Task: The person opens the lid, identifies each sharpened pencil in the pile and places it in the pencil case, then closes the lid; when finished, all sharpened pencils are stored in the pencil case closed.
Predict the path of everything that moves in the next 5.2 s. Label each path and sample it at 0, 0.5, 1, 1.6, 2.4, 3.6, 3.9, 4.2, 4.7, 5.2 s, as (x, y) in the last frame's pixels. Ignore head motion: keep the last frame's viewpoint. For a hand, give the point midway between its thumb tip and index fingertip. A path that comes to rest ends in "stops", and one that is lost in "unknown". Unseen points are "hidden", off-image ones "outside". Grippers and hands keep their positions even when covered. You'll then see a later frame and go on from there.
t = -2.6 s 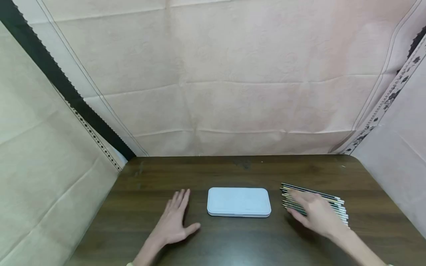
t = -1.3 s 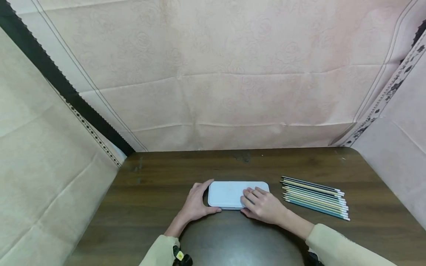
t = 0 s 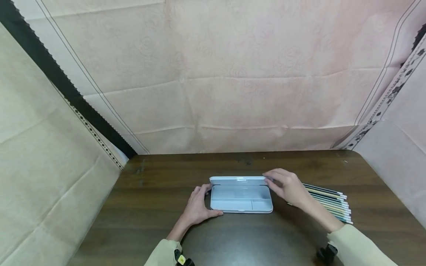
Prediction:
light blue pencil case lid: (239, 180) (240, 173) stops
right hand: (262, 179) (266, 166) (265, 163) (266, 166) (317, 205) (335, 222) (329, 219) (335, 222) (334, 223) (326, 217)

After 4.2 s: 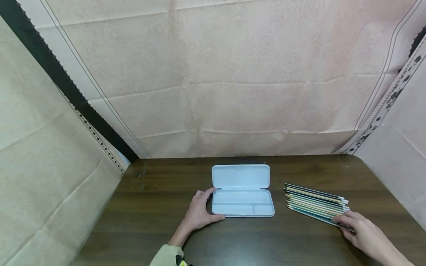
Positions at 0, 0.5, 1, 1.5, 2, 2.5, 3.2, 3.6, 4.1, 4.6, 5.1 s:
teal pencil: (320, 218) (319, 218) (313, 215) (291, 206) (268, 200) (253, 198) (244, 198) (242, 200) stops
right hand: (337, 227) (336, 228) (328, 222) (305, 210) (282, 203) (267, 200) (256, 199) (254, 199) (254, 198) (292, 201) (320, 216)

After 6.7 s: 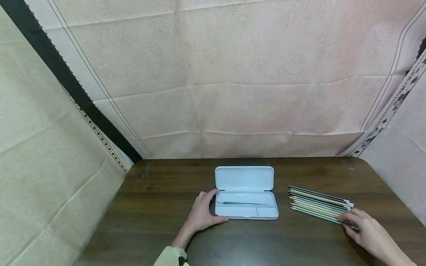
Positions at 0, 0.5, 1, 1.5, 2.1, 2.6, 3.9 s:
teal pencil: (323, 218) (323, 219) (322, 219) (320, 218) (301, 209) (285, 204) (253, 199)
right hand: (340, 224) (338, 224) (339, 226) (332, 221) (314, 212) (299, 209) (266, 201)

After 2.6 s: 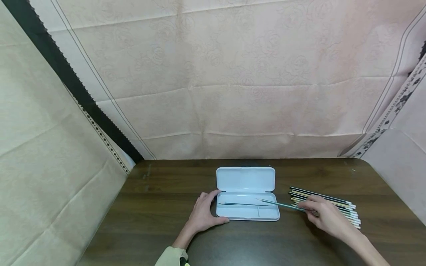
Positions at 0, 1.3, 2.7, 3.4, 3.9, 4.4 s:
teal pencil: (286, 205) (254, 200) (246, 202) stops
right hand: (300, 210) (267, 202) (258, 202) (303, 206) (327, 216) (335, 220)

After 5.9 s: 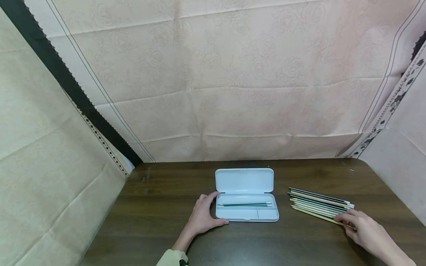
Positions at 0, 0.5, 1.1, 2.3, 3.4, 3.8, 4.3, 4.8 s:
yellow pencil: (323, 217) (321, 216) (308, 210) (261, 202) (247, 203) stops
right hand: (338, 226) (336, 224) (320, 216) (275, 204) (259, 203) (257, 204) (273, 200) (314, 212)

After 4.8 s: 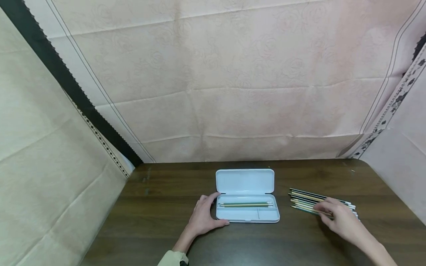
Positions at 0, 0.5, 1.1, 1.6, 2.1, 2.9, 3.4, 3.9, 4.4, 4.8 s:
teal pencil: (325, 216) (325, 216) (325, 216) (324, 217) (323, 216) (318, 214) (307, 210) (292, 207) (273, 203) (262, 202)
right hand: (315, 213) (335, 222) (339, 223) (339, 224) (341, 224) (335, 221) (321, 215) (303, 210) (288, 205) (278, 204)

